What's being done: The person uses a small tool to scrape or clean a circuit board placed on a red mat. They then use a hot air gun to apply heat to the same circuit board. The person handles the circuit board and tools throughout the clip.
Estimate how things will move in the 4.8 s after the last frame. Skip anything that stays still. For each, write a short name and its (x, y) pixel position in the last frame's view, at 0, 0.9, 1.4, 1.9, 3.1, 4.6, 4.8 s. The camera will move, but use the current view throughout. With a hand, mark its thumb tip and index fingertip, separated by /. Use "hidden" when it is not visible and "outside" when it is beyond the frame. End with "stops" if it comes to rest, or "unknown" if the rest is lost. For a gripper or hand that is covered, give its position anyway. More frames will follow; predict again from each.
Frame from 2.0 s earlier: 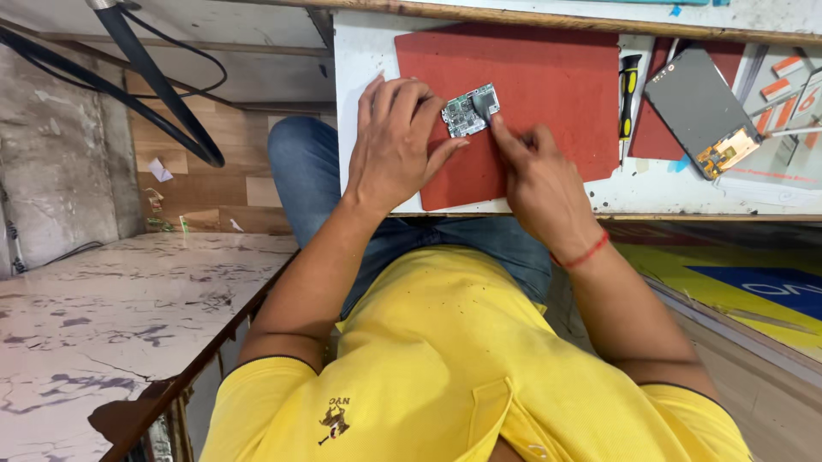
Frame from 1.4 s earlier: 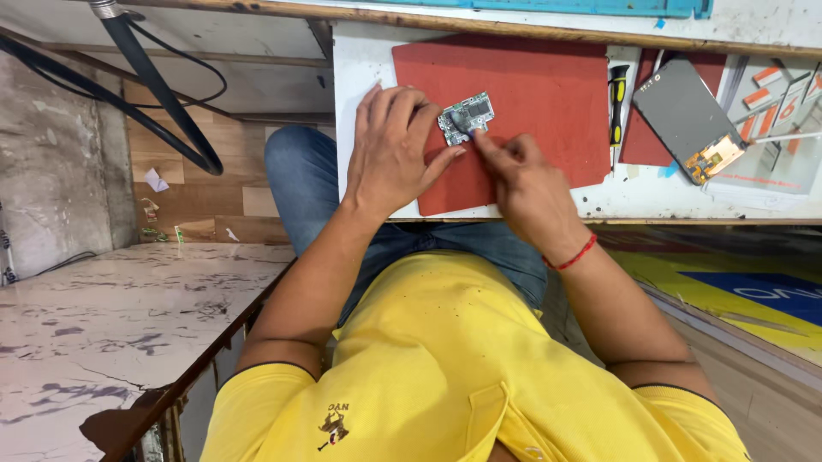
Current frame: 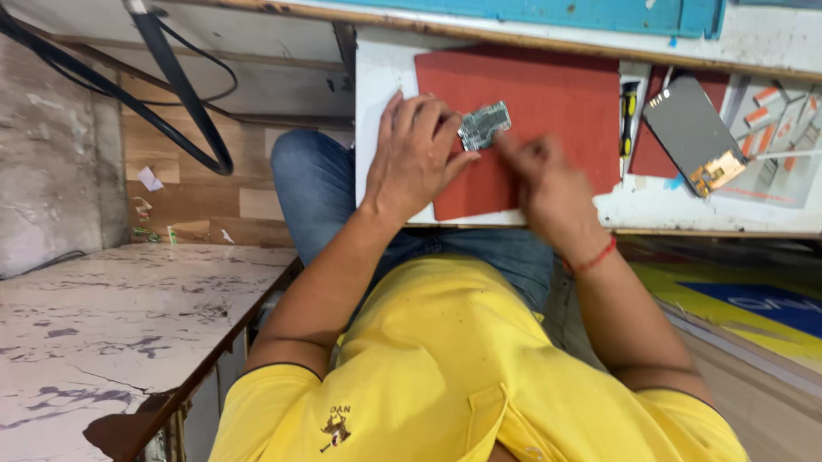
small cleaning toothbrush: (489, 130) (505, 104) (504, 99) (478, 119) (472, 137) (500, 105) (491, 114)
right hand: (532, 176)/(499, 134) (528, 160)/(511, 117) (520, 151)/(510, 116) (514, 185)/(493, 140) (520, 176)/(487, 135) (518, 156)/(508, 119) (520, 169)/(502, 131)

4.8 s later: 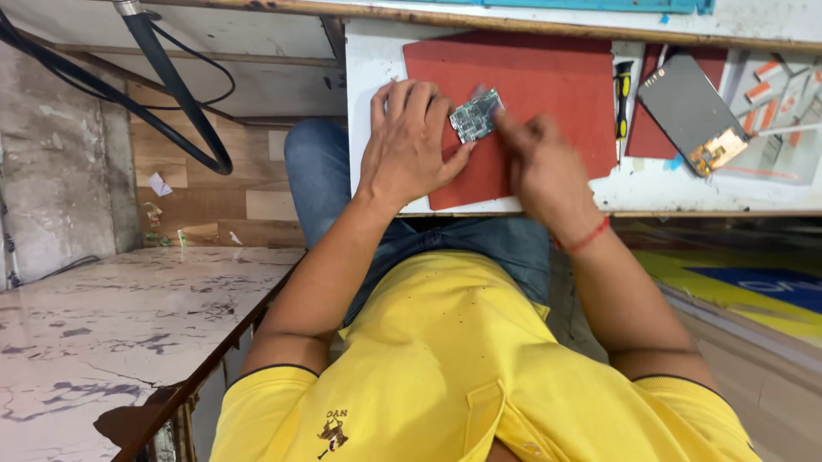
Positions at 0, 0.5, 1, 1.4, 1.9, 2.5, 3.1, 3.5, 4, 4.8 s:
small cleaning toothbrush: (485, 101) (485, 119) (478, 120) (488, 114) (502, 112) (474, 131) (497, 100) (485, 119) (504, 100) (500, 124)
left hand: (468, 148)/(446, 108) (473, 153)/(448, 119) (475, 148)/(453, 117) (472, 144)/(463, 109) (469, 145)/(463, 107) (469, 147)/(463, 97) (470, 148)/(462, 103) (473, 145)/(457, 98) (474, 144)/(458, 100) (475, 160)/(458, 110)
right hand: (516, 155)/(497, 118) (510, 160)/(493, 125) (522, 166)/(495, 132) (559, 126)/(503, 112) (567, 122)/(516, 102) (535, 153)/(491, 132) (539, 140)/(509, 106) (534, 159)/(500, 123) (538, 150)/(516, 110) (536, 167)/(509, 125)

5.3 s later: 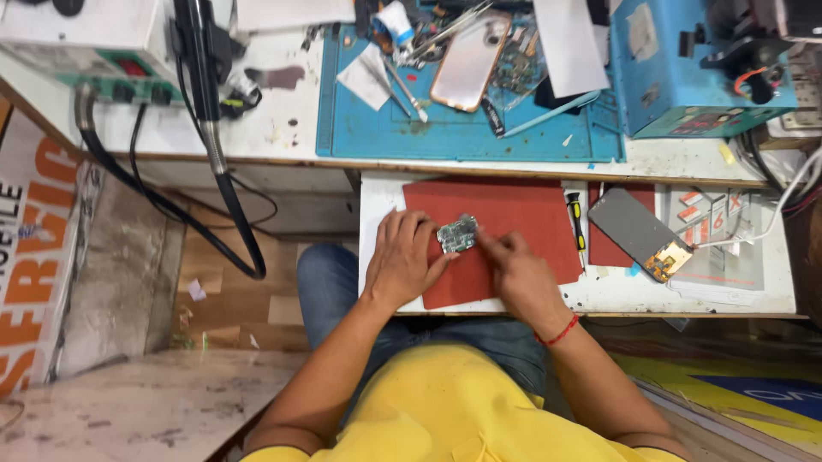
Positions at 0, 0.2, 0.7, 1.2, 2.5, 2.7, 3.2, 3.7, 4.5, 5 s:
small cleaning toothbrush: (471, 227) (474, 221) (477, 211) (475, 216) (456, 241) (464, 232) (465, 249) (451, 229) (470, 221) (459, 247)
right hand: (498, 265)/(478, 235) (497, 256)/(484, 228) (504, 253)/(483, 221) (500, 253)/(484, 225) (490, 268)/(462, 243) (501, 267)/(473, 238) (490, 281)/(471, 251) (481, 274)/(462, 242) (503, 257)/(477, 230) (500, 269)/(470, 249)

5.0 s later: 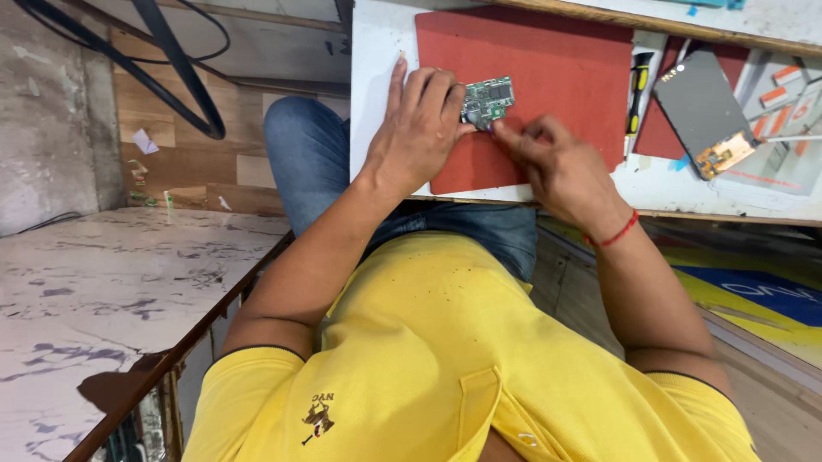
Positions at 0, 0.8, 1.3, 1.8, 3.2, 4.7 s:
small green circuit board: (487, 100) (487, 103) (484, 114) (486, 129) (488, 122) (488, 117)
small cleaning toothbrush: (483, 123) (515, 85) (506, 89) (501, 101) (482, 125) (482, 119)
left hand: (470, 131)/(459, 85) (475, 137)/(461, 88) (474, 154)/(456, 106) (478, 161)/(460, 116) (477, 156)/(457, 109) (472, 152)/(457, 105)
right hand: (530, 157)/(498, 128) (545, 142)/(527, 99) (531, 160)/(506, 114) (528, 166)/(506, 122) (525, 168)/(501, 125) (520, 159)/(498, 117)

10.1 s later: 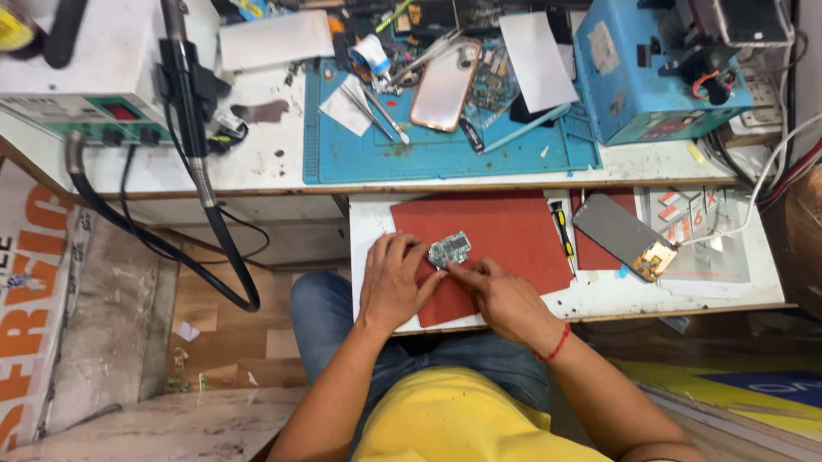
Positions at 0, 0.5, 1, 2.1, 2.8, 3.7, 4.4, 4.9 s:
small cleaning toothbrush: (442, 261) (442, 259) (439, 260) (461, 234) (451, 251) (454, 252) (463, 232) (459, 225)
right hand: (483, 287)/(457, 259) (481, 281)/(457, 252) (485, 286)/(455, 256) (492, 277)/(465, 244) (483, 278)/(461, 249) (483, 278)/(460, 249) (492, 276)/(466, 248) (489, 270)/(462, 241)

